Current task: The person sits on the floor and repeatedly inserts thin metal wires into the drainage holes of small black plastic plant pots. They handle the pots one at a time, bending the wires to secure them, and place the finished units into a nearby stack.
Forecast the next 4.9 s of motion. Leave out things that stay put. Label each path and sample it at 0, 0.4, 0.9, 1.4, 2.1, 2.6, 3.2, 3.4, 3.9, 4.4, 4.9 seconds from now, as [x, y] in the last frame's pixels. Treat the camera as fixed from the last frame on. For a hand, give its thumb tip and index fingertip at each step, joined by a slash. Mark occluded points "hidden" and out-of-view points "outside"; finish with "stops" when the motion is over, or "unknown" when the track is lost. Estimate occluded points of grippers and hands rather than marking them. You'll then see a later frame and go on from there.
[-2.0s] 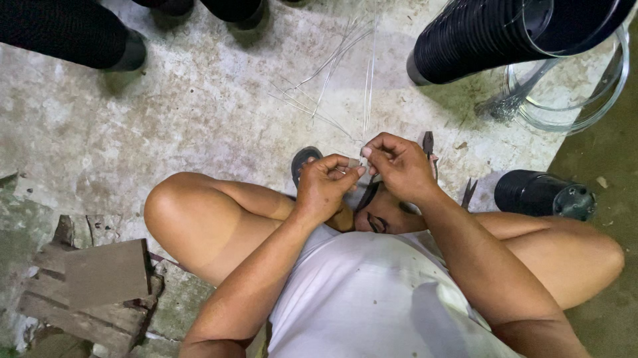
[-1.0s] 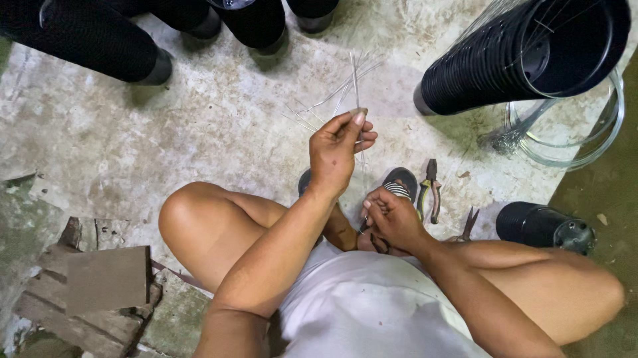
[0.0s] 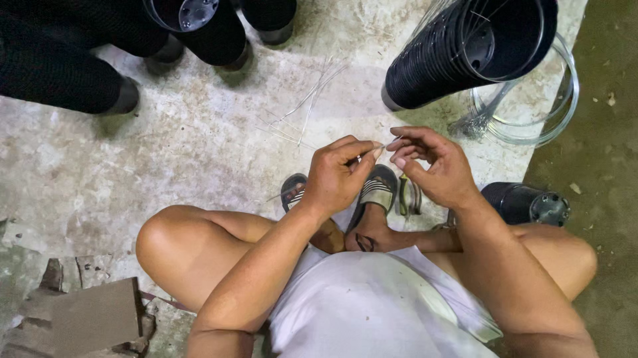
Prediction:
thin metal wire hanger: [359, 158] [352, 168] [388, 163] [380, 156] [355, 147] [344, 156] [353, 152] [354, 143] [350, 162] [350, 158] [345, 161]
left hand: [375, 155]/[378, 146] [386, 170]/[390, 162] [383, 168]/[389, 163] [358, 165]/[361, 159] [349, 159]/[342, 145] [341, 154]/[342, 146] [341, 156]/[344, 147] [345, 155]/[345, 147] [349, 161]/[351, 153] [345, 153]/[337, 148] [335, 150]/[337, 134]
right hand: [399, 162]/[396, 134] [401, 166]/[400, 158] [396, 167]/[400, 163] [430, 143]/[436, 140] [372, 175]/[369, 178] [365, 180]/[361, 184] [377, 162]/[373, 169] [374, 164]/[372, 170] [386, 149]/[383, 151] [364, 183]/[361, 182] [370, 183]/[370, 188]

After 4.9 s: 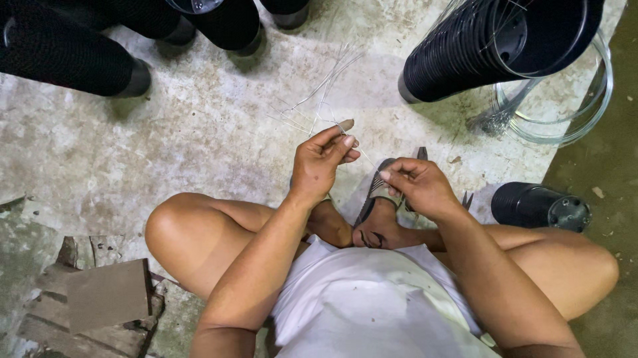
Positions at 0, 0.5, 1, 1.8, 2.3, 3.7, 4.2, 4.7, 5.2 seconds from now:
thin metal wire hanger: [359, 152] [351, 152] [344, 142] [314, 156] [335, 144] [336, 156] [336, 161] [332, 160] [340, 150]
left hand: [349, 141]/[351, 124] [324, 128]/[327, 114] [295, 115]/[297, 104] [297, 110]/[299, 100] [299, 115]/[301, 103] [329, 137]/[328, 128] [325, 138]/[332, 130] [320, 137]/[325, 127] [321, 112]/[325, 98]
right hand: [383, 175]/[383, 181] [388, 183]/[383, 175] [405, 174]/[403, 170] [402, 183]/[403, 190] [398, 195]/[392, 188] [419, 176]/[424, 170] [409, 183]/[412, 188] [411, 186]/[412, 190] [416, 207]/[414, 202]

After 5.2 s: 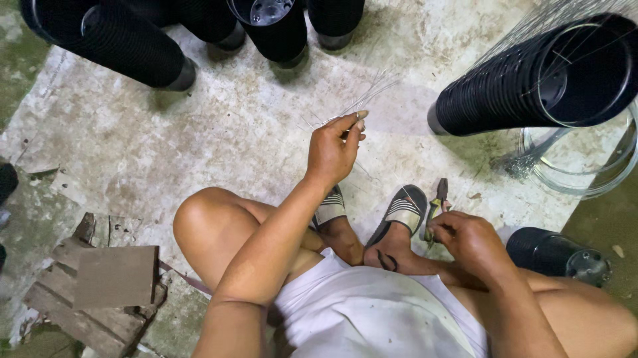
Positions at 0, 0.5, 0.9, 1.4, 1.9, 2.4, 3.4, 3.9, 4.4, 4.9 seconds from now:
thin metal wire hanger: [371, 164] [383, 162] [384, 150] [392, 138] [394, 140] [433, 124] [362, 134] [359, 143] [375, 156] [385, 148]
small black plastic pot: [262, 9] [262, 9] [262, 9] outside outside [365, 189] [373, 189] [384, 217] [383, 215] [383, 210]
left hand: [361, 125]/[366, 113] [360, 90]/[364, 77] [290, 21]/[283, 9] [291, 8]/[287, 13] [280, 3]/outside [351, 185]/[351, 180] [379, 196]/[380, 188] [391, 211]/[389, 202] [392, 221]/[393, 214] [391, 217]/[389, 213]
right hand: [436, 230]/[434, 224] [425, 220]/[419, 219] [410, 222]/[407, 225] [404, 223]/[403, 226] [408, 211]/[404, 208] [402, 197]/[403, 193] [392, 202]/[395, 198] [392, 212]/[394, 209] [396, 223]/[398, 218] [396, 224]/[399, 215]

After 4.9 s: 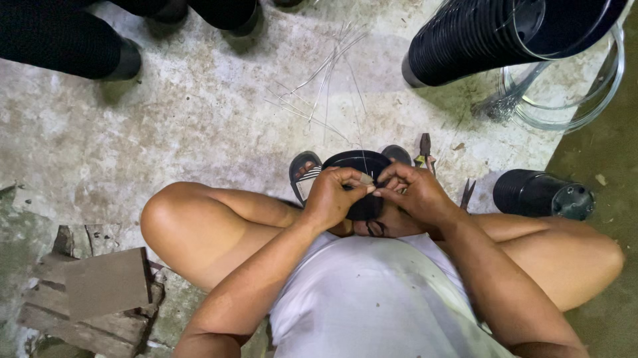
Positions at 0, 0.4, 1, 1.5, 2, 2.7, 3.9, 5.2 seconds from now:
thin metal wire hanger: [357, 114] [362, 107] [359, 111] [358, 106] [365, 99] [341, 99] [353, 95] [352, 102]
small black plastic pot: [359, 183] [356, 183] [360, 192] [359, 200] [357, 193] [370, 194] [356, 170] [357, 184]
left hand: [372, 188]/[370, 183] [370, 190]/[369, 171] [364, 170]/[363, 169] [365, 175]/[363, 174] [348, 163]/[341, 154] [335, 165]/[345, 170] [345, 162]/[346, 150] [357, 167]/[356, 164]
right hand: [378, 193]/[380, 184] [376, 183]/[374, 185] [365, 190]/[368, 189] [363, 196]/[363, 189] [373, 199]/[375, 195] [408, 171]/[408, 172] [368, 154]/[368, 150] [364, 174]/[362, 164]

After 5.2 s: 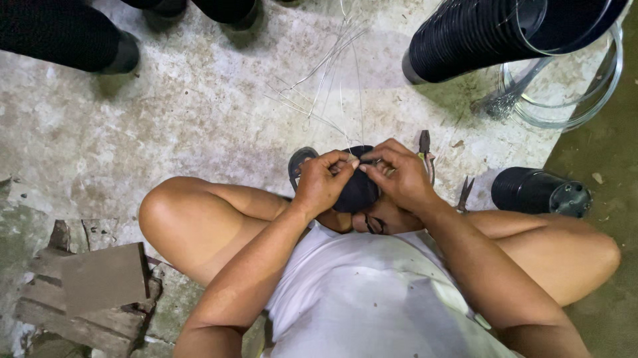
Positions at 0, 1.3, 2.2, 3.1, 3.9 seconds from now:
thin metal wire hanger: [351, 99] [378, 101] [378, 102] [366, 96] [380, 101]
small black plastic pot: [356, 181] [357, 175] [350, 179] [357, 173] [372, 147]
left hand: [356, 164]/[355, 161] [366, 181]/[359, 161] [365, 168]/[362, 167] [376, 102]/[357, 74] [399, 96]/[401, 93]
right hand: [363, 172]/[361, 161] [370, 177]/[368, 176] [360, 181]/[368, 173] [361, 196]/[363, 191] [363, 189]/[361, 178]

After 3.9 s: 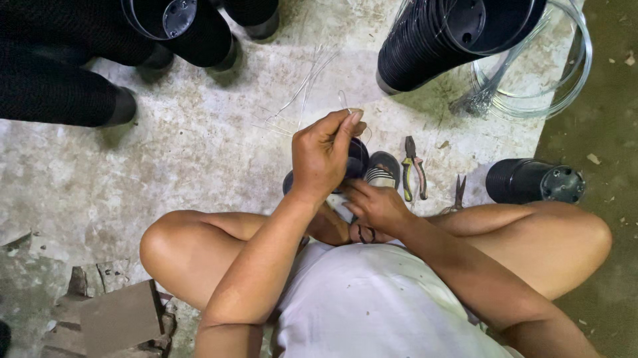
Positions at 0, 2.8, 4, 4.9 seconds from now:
thin metal wire hanger: [354, 121] [503, 18] stops
small black plastic pot: [349, 164] [491, 16] stops
thin metal wire strands: hidden [320, 150] [320, 158] [365, 173]
left hand: [354, 117]/[357, 114] outside [336, 172]/[342, 169] [362, 175]/[364, 168]
right hand: [349, 205]/[346, 194] [486, 104]/[519, 72] [359, 186]/[362, 174] [369, 178]/[367, 185]

